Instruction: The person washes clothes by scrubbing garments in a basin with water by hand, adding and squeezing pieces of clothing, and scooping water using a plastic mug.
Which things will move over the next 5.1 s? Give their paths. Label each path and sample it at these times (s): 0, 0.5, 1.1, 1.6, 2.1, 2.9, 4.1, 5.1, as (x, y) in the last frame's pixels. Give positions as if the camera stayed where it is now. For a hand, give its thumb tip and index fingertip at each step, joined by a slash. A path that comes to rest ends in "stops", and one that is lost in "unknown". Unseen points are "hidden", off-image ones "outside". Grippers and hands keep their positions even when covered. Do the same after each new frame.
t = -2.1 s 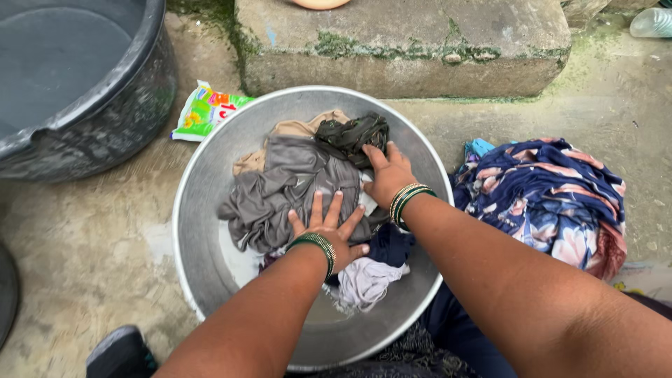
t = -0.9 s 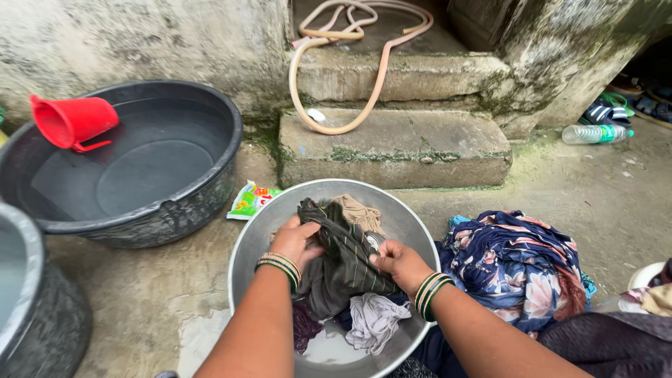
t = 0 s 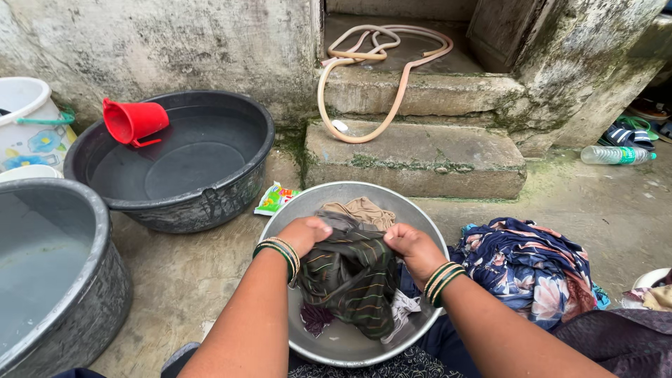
dark green striped garment: (352, 275) (366, 272) (371, 261) (353, 264) (366, 331) (324, 312) (368, 335) (352, 325)
left hand: (332, 231)/(331, 235) (350, 225)/(353, 256) (359, 258)/(361, 233) (350, 237)/(341, 224) (346, 337)/(348, 327) (341, 336)/(328, 323) (353, 337)/(363, 328) outside
right hand: (385, 236)/(383, 240) (380, 231)/(368, 216) (379, 238)/(381, 203) (392, 251)/(384, 251) (377, 315)/(377, 294) (359, 352)/(346, 326) (368, 316)/(382, 318) (365, 310)/(385, 315)

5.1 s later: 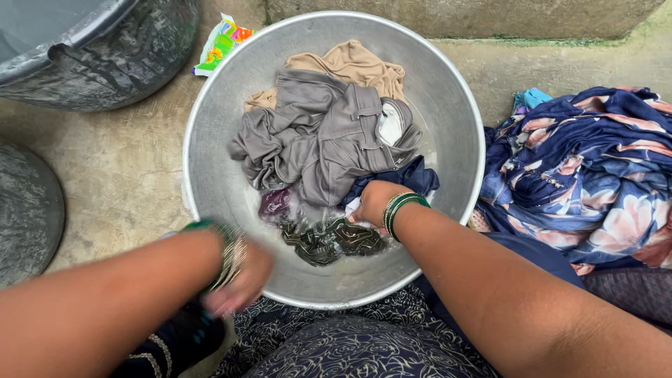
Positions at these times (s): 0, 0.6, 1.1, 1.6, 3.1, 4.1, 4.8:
dark green striped garment: (331, 239) (333, 234) (331, 240) (324, 238) hidden (337, 180) (337, 180)
left hand: (246, 299)/(239, 291) (215, 279)/(205, 289) (147, 196)/(146, 191) (318, 232)/(310, 222) (319, 247)/(318, 247) (342, 164)/(329, 137) (333, 149)/(330, 134)
right hand: (348, 221)/(375, 227) (349, 214)/(373, 220) (346, 218)/(372, 224) (338, 245)/(322, 224) (348, 250)/(342, 239) (332, 184)/(346, 123) (337, 165)/(346, 130)

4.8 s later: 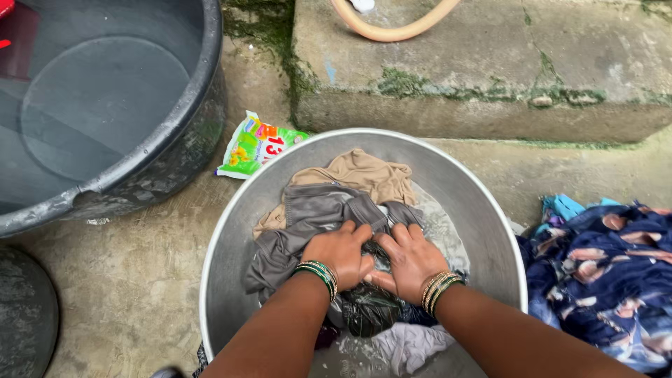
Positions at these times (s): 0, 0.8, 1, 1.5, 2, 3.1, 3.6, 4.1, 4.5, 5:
dark green striped garment: (371, 296) (366, 325) (365, 332) (365, 349) (370, 325) (354, 341) (334, 346) (339, 362) (323, 350) (293, 300)
left hand: (367, 259)/(361, 238) (366, 358)/(361, 334) outside/(358, 351) outside/(357, 359) outside/(360, 362) (332, 337)/(347, 327) (318, 309)/(320, 298) (320, 324)/(313, 315) (308, 323)/(304, 313) (279, 283)/(268, 275)
right hand: (371, 278)/(380, 235) (377, 362)/(377, 347) (381, 365)/(384, 362) (380, 363)/(391, 369) (386, 367)/(384, 359) (369, 361)/(347, 334) (357, 372)/(359, 345) (343, 351)/(337, 343) (343, 340)/(336, 315) (323, 293)/(306, 261)

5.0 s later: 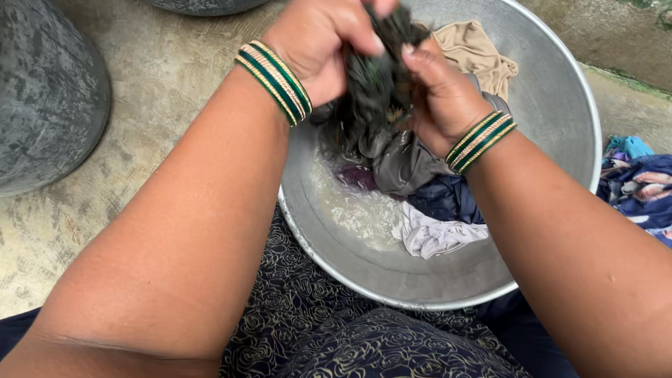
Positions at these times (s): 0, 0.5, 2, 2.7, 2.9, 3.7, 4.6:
dark green striped garment: (376, 79) (346, 100) (521, 67) hidden hidden hidden (365, 107)
left hand: (373, 48)/(370, 31) (352, 129)/(359, 121) (508, 27)/(473, 5) outside outside (429, 38)/(427, 48) (302, 39)/(288, 23)
right hand: (403, 83)/(400, 43) (356, 152)/(370, 128) (473, 34)/(410, 30) outside outside (437, 11)/(368, 41) (369, 109)/(379, 102)

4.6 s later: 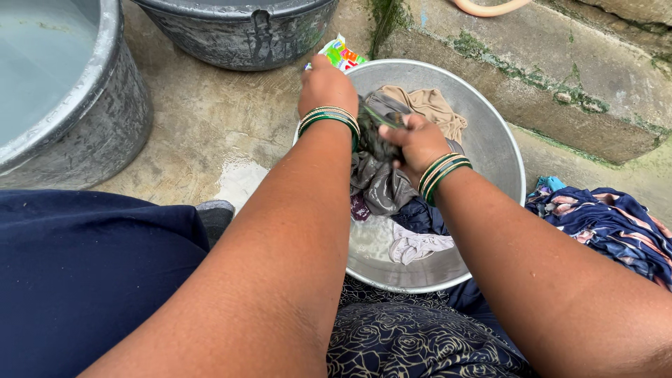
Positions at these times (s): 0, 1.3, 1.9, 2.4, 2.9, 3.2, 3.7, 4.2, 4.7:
dark green striped garment: (376, 128) (380, 149) (382, 116) (376, 144) (387, 131) (379, 144) (380, 135) (385, 162) (389, 162)
left hand: (336, 80)/(324, 69) (381, 153)/(383, 122) (377, 83)/(381, 73) (384, 103)/(375, 115) (381, 61)/(372, 78) (366, 42)/(356, 63) (358, 97)/(347, 79) (372, 161)/(386, 157) (386, 146)/(385, 122)
right hand: (381, 128)/(387, 125) (397, 104)/(397, 109) (387, 151)/(402, 156) (392, 143)/(397, 147) (415, 116)/(419, 121) (388, 157)/(385, 151) (427, 131)/(421, 127) (407, 139)/(409, 121) (414, 126)/(419, 119)

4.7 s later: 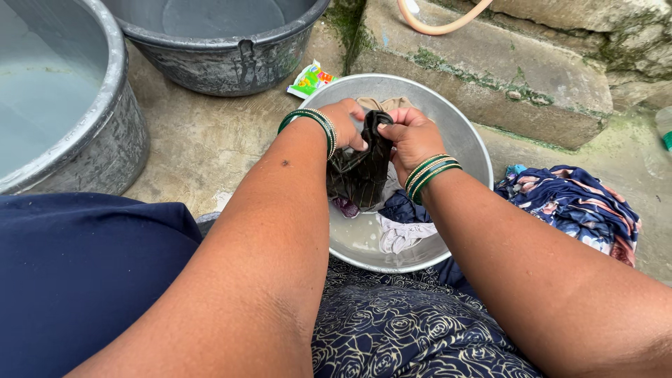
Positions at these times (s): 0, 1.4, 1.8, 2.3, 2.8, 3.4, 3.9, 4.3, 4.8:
dark green striped garment: (363, 163) (368, 181) (363, 178) (362, 173) (349, 209) (355, 219) (355, 232) (360, 241) (381, 133)
left hand: (359, 148)/(356, 126) (362, 249)/(369, 217) (358, 245)/(339, 241) (352, 234)/(353, 222) (336, 236)/(336, 223) (352, 227)/(351, 231) (353, 254)/(347, 234) (356, 245)/(340, 239) (375, 132)/(377, 124)
right hand: (381, 126)/(385, 119) (371, 251)/(369, 233) (367, 230)/(365, 224) (365, 227)/(366, 223) (368, 245)/(378, 245) (372, 240)/(375, 238) (379, 237)/(376, 237) (379, 232)/(377, 233) (392, 159)/(401, 116)

